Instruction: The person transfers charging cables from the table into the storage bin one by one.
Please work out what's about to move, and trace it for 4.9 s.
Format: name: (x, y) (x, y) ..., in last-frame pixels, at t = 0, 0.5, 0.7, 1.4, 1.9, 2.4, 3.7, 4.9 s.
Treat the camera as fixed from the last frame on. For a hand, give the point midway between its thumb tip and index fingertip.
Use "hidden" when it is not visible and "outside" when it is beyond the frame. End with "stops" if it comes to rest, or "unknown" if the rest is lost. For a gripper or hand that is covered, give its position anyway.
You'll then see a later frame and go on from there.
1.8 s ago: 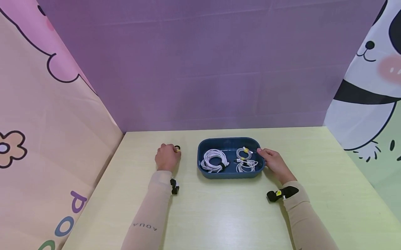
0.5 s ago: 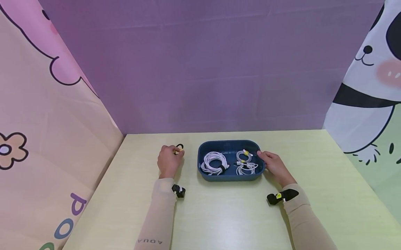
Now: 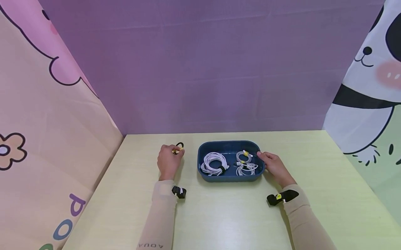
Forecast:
coiled black cable with yellow tie: (179, 148) (180, 148) (181, 148) (183, 147) (184, 146) (185, 145) (190, 145) (195, 145)
left hand: (177, 149) (178, 149) (179, 149) (181, 148) (183, 148) (183, 147) (189, 147) (192, 146)

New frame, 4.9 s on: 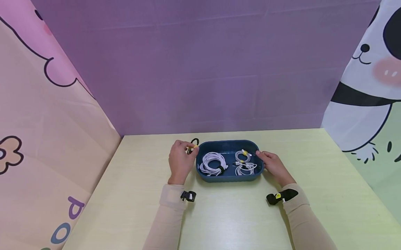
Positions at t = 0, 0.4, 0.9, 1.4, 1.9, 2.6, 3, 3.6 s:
coiled black cable with yellow tie: (193, 145) (195, 145) (196, 145) (198, 145) (200, 145) (202, 147) stops
left hand: (191, 147) (193, 146) (194, 147) (196, 147) (198, 148) (199, 149) stops

